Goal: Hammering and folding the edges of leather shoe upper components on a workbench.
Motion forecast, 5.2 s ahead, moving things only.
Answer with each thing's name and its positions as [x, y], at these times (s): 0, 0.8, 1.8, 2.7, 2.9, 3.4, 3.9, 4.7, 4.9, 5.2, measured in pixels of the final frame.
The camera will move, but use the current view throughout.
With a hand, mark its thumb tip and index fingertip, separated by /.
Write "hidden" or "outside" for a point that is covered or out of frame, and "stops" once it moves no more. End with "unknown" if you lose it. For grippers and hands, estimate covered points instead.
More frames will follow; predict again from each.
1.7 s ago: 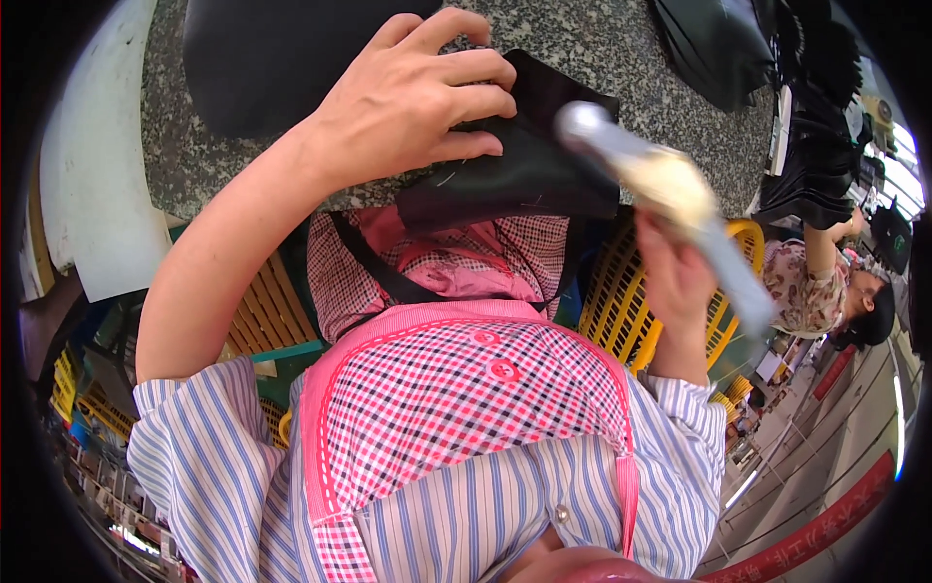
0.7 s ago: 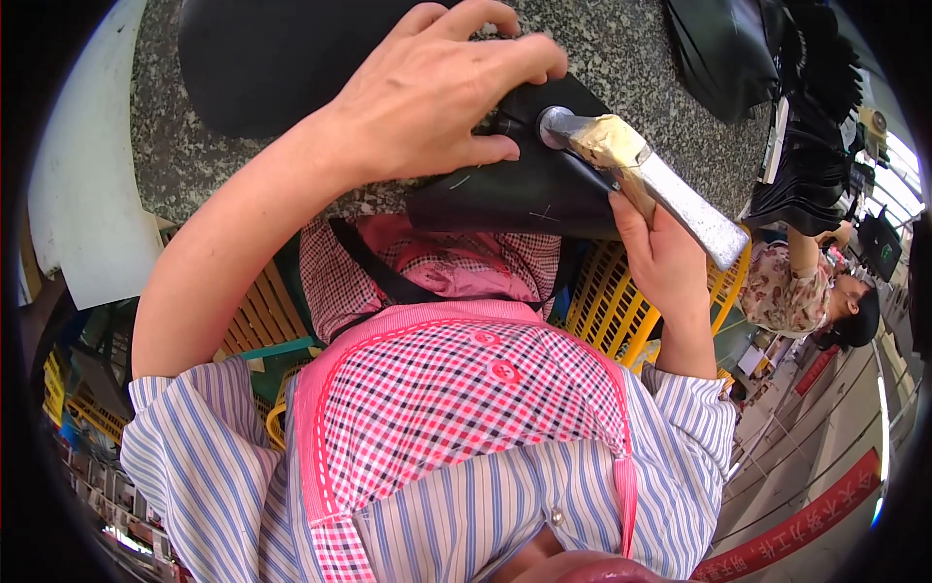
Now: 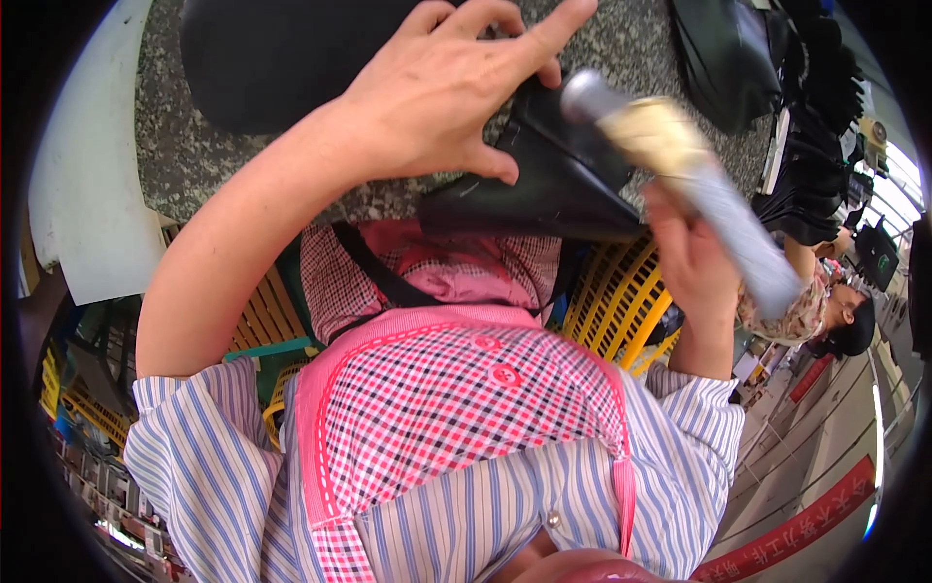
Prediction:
hammer with taped head: [658, 143] [637, 115] [732, 181] [733, 178] [733, 178] [733, 178] [729, 176] [597, 210] [596, 224] [600, 232]
black leather shoe upper: [542, 175] [540, 176] [547, 165] [545, 200] [549, 192] hidden hidden hidden hidden hidden
black leather shoe upper: [274, 52] [274, 52] [274, 52] [274, 52] [274, 52] [303, 8] [535, 181] [516, 191] [511, 193] [521, 204]
left hand: [518, 167]/outside [510, 169]/outside [490, 142]/[555, 96] [555, 187]/[551, 164] [556, 169]/[560, 138] unknown
right hand: [646, 188]/[656, 170] [632, 180]/[631, 155] [691, 185]/[723, 165] [570, 200]/[561, 189] [594, 176]/[579, 162] outside [710, 161]/[730, 145] [593, 251]/[605, 229] stops

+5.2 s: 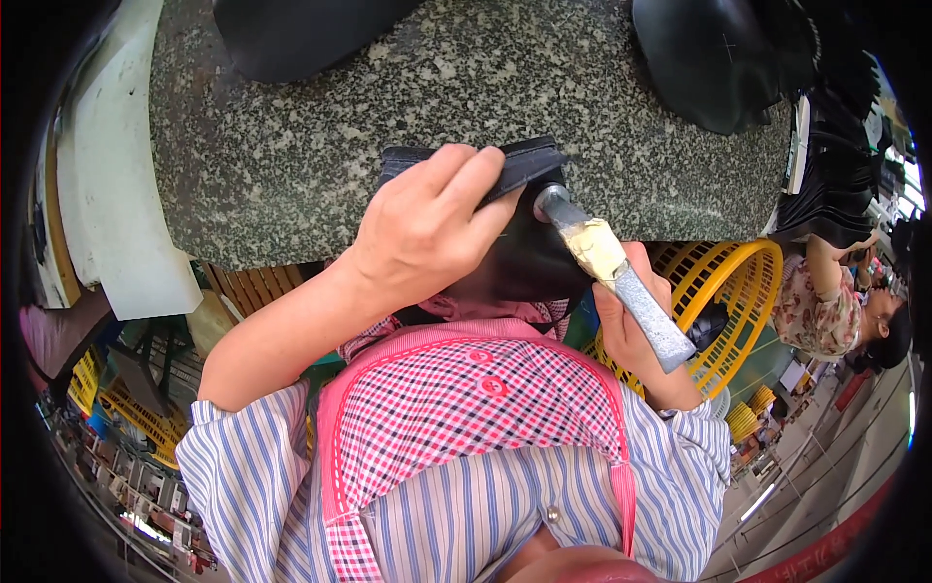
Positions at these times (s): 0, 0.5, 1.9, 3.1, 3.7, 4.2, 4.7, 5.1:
hammer with taped head: [597, 251] [743, 222] [690, 180] [619, 139] [571, 239] [607, 209] [532, 176] [554, 214]
black leather shoe upper: [517, 226] [528, 219] [512, 210] [499, 200] [482, 229] [482, 209] [471, 204] [469, 200]
left hand: [481, 206]/[516, 179] [502, 170]/[506, 153] [473, 168]/[489, 151] [449, 181]/[466, 162] [401, 232]/[435, 200] [422, 199]/[435, 175] [429, 192]/[443, 170] [415, 192]/[419, 177]
right hand: [592, 277]/[599, 252] [680, 257]/[679, 216] [620, 199]/[620, 178] [589, 186]/[595, 144] [569, 257]/[587, 248] [584, 234]/[604, 219] [561, 208]/[576, 202] [571, 234]/[583, 227]

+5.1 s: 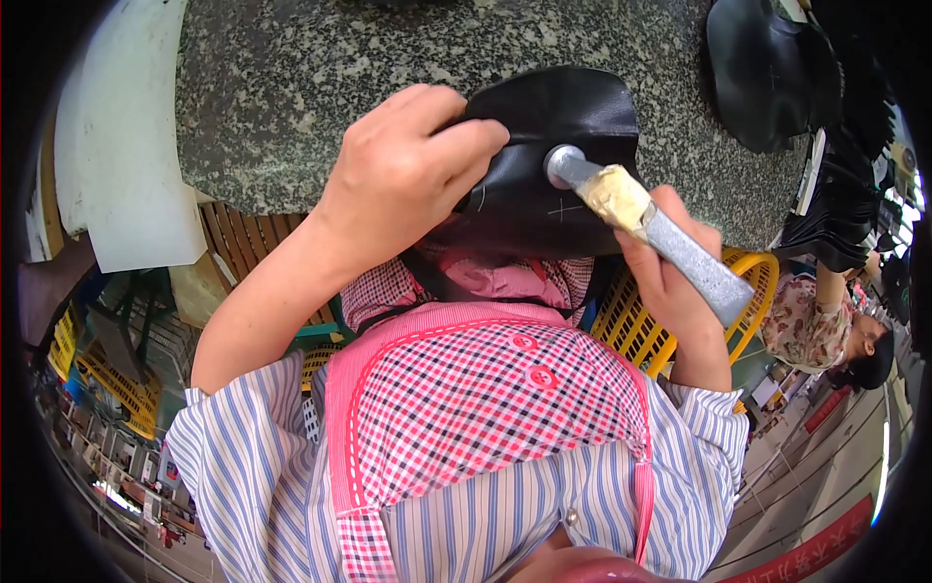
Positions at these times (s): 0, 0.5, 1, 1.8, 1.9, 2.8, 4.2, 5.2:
hammer with taped head: [617, 200] [590, 148] [592, 128] [636, 231] [707, 217] [727, 162] stops
black leather shoe upper: [539, 172] [542, 173] [540, 170] [541, 167] [553, 166] [556, 198] [570, 179] [580, 166]
left hand: [483, 155]/[494, 140] [492, 145]/[502, 129] [476, 138]/[483, 127] [478, 131]/[483, 116] [485, 130]/[487, 120] [514, 116]/[514, 85] [506, 215]/[522, 178] [486, 148]/[521, 129]
right hand: [626, 222]/[637, 217] [610, 188]/[633, 172] [629, 172]/[634, 153] [627, 239]/[648, 229] [683, 222]/[700, 214] [576, 149]/[584, 141] [553, 110]/[563, 83] [733, 178]/[757, 162]

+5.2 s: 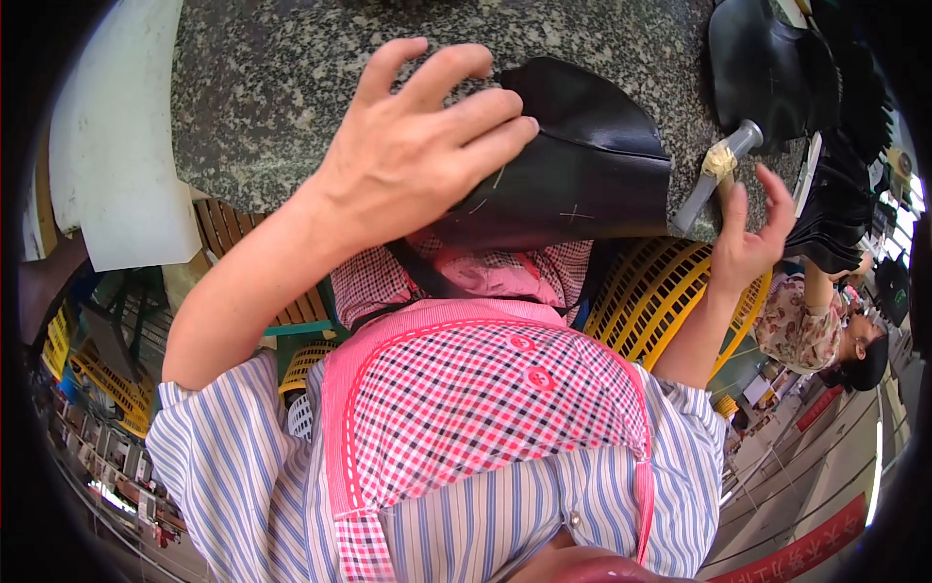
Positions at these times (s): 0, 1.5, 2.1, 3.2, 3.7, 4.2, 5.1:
hammer with taped head: [719, 163] [597, 144] [662, 167] [711, 146] [750, 199] [751, 176] [751, 176]
black leather shoe upper: [575, 163] [539, 152] [539, 163] [551, 164] [571, 167] [591, 194] [571, 190]
left hand: [481, 145]/[516, 126] [484, 138]/[494, 113] [479, 133]/[537, 44] [468, 138]/[543, 37] [474, 134]/[579, 87] [580, 139]/[596, 120] [551, 125]/[559, 141]
right hand: [727, 176]/[751, 160] [630, 203]/[636, 170] [627, 197]/[628, 180] [678, 207]/[672, 167] [734, 230]/[743, 225] [603, 195]/[633, 149] [606, 208]/[599, 174]

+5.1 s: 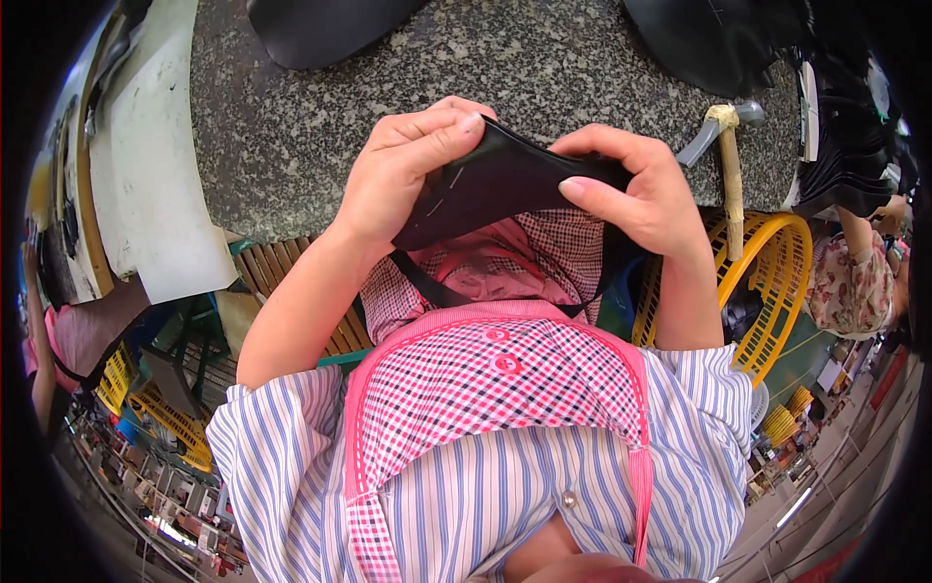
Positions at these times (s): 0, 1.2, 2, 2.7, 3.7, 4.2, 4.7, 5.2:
hammer with taped head: [722, 120] [722, 120] [722, 120] [722, 120] [641, 208] [644, 192] [707, 157] [626, 216]
black leather shoe upper: [513, 178] hidden outside hidden hidden hidden hidden hidden
black leather shoe upper: [323, 26] outside [375, 76] [532, 206] [573, 194] [564, 182] [572, 179] [549, 185]
stack of black leather uppers: hidden [348, 14] [383, 102] [312, 78] stops
right hand: [567, 189]/[558, 160] outside outside [538, 168]/[530, 121] [642, 264]/[644, 224] [655, 252]/[655, 217] [665, 189]/[672, 168] [635, 251]/[643, 237]

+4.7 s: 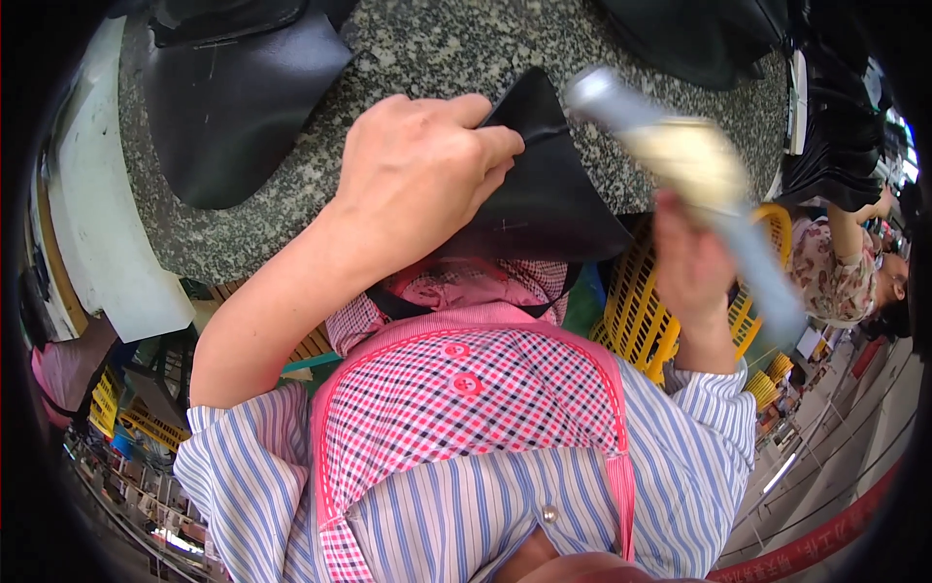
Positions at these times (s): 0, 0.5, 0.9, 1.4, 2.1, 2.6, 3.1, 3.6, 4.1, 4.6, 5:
hammer with taped head: [689, 166] [596, 226] [608, 226] [695, 140] [583, 223] [688, 172] [568, 209] [582, 224] [570, 158] [543, 143] [651, 119]
black leather shoe upper: [536, 189] [510, 198] [509, 199] [527, 184] [517, 194] [508, 177] [492, 175] [482, 194] [490, 173] [489, 170] [493, 165]
left hand: [499, 164]/[507, 147] [490, 182]/[513, 160] [447, 198]/[464, 172] [464, 177]/[485, 156] [444, 215]/[465, 197] [440, 178]/[452, 156] [434, 185]/[453, 158] [413, 201]/[437, 169] [430, 179]/[441, 152] [430, 174]/[435, 150] [419, 148]/[418, 143]
right hand: [640, 199]/[649, 177] [605, 261]/[614, 247] [608, 261]/[612, 245] [639, 187]/[637, 168] [591, 258]/[600, 241] [634, 226]/[643, 194] [596, 235]/[611, 231] [586, 263]/[596, 240] [585, 203]/[609, 182] [575, 190]/[585, 169] [599, 184]/[615, 160]

